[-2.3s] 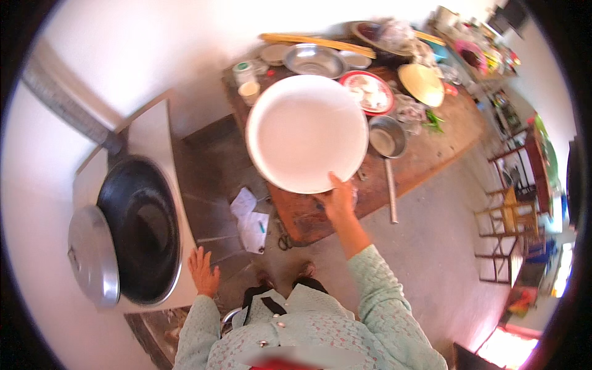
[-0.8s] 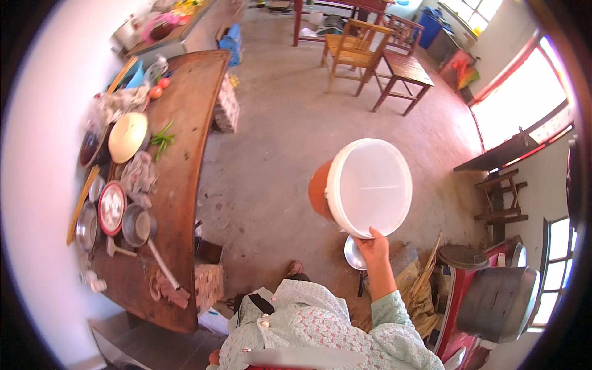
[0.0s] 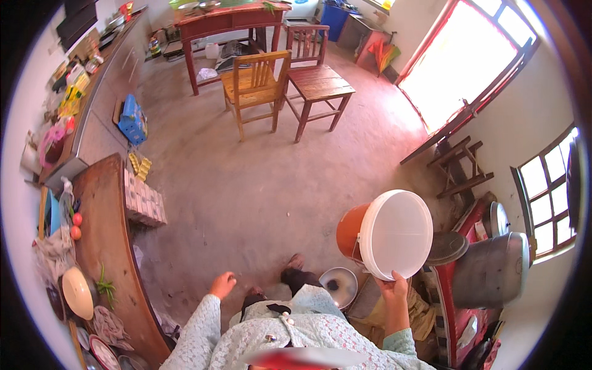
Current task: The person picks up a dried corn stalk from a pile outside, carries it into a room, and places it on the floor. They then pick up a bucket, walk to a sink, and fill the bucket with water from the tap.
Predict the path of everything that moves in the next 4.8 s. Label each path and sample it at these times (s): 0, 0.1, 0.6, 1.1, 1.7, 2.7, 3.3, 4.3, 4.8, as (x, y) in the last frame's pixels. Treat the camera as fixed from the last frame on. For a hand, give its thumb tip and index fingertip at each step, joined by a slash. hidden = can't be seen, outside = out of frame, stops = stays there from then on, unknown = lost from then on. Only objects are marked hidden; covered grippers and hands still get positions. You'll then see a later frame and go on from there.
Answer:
orange bucket with white rim and interior: (386, 235) (389, 230) (396, 181) (410, 153) (413, 115) (410, 70) (393, 54) (379, 30) (370, 21)
left hand: (234, 280)/(231, 275) (232, 265)/(229, 260) (223, 245)/(219, 246) (293, 156)/(290, 156) (346, 96)/(343, 97) (407, 64)/(400, 68) (391, 54)/(384, 53) (378, 23)/(371, 22) (366, 12)/(360, 13)
right hand: (393, 270)/(392, 263) (394, 264)/(392, 259) (404, 206)/(401, 207) (421, 173)/(419, 175) (423, 129)/(419, 132) (415, 84)/(413, 85) (403, 63)/(399, 65) (388, 39)/(387, 41) (380, 29)/(378, 30)

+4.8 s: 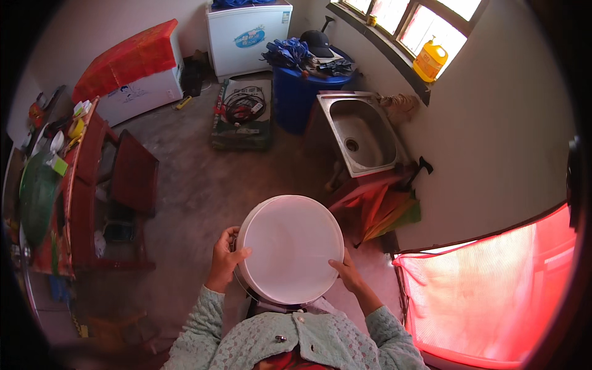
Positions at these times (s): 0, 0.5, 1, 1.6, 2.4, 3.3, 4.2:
orange bucket with white rim and interior: (290, 251) (313, 178) (335, 142) (344, 115) (363, 87) (373, 84) (355, 104)
left hand: (251, 249)/(244, 230) (290, 129)/(284, 127) (322, 117)/(310, 107) (362, 95)/(355, 98) (374, 90)/(360, 93) (382, 90)/(367, 91) (384, 93)/(370, 94)
right hand: (332, 262)/(333, 248) (356, 198)/(350, 187) (373, 159)/(365, 160) (371, 145)/(365, 150) (387, 107)/(393, 112) (392, 111)/(395, 108) (385, 132)/(376, 140)

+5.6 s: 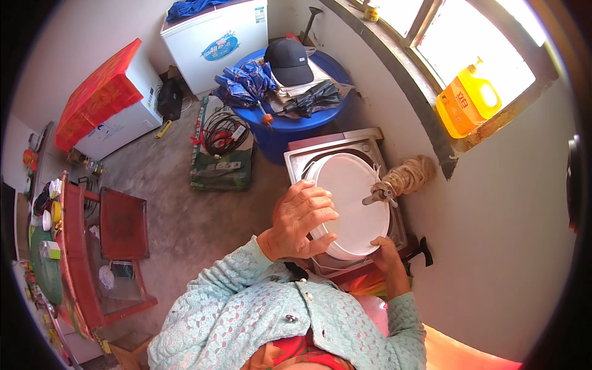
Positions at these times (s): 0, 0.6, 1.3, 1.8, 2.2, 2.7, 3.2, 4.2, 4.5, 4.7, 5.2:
left hand: (338, 236)/(334, 216) outside/(443, 363) (434, 362)/(433, 359) (413, 366)/(411, 367) (466, 352)/(465, 354) (441, 355)/(440, 358) (411, 357)/(411, 361) (351, 326)/(350, 337) (330, 207)/(317, 180) (333, 211)/(311, 175) (323, 210)/(302, 177)

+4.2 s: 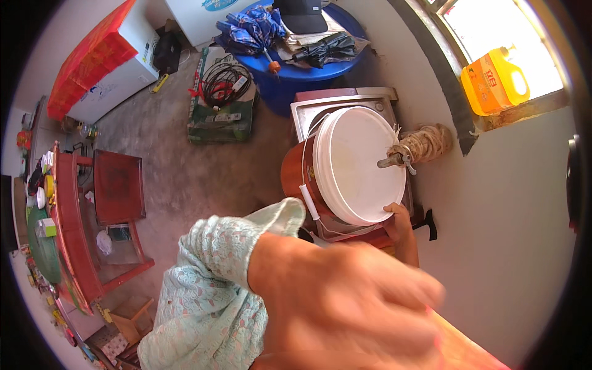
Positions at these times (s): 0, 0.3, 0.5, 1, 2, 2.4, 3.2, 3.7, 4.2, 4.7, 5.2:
left hand: (388, 327)/(388, 342) (349, 168)/(337, 135) (348, 172)/(327, 129) (336, 170)/(315, 130) (339, 172)/(313, 147) (340, 171)/(314, 150) (334, 171)/(311, 149) stops
right hand: (386, 207)/(382, 198) (386, 207)/(382, 196) (386, 206)/(382, 197) (387, 202)/(381, 195) (390, 197)/(383, 193) stops

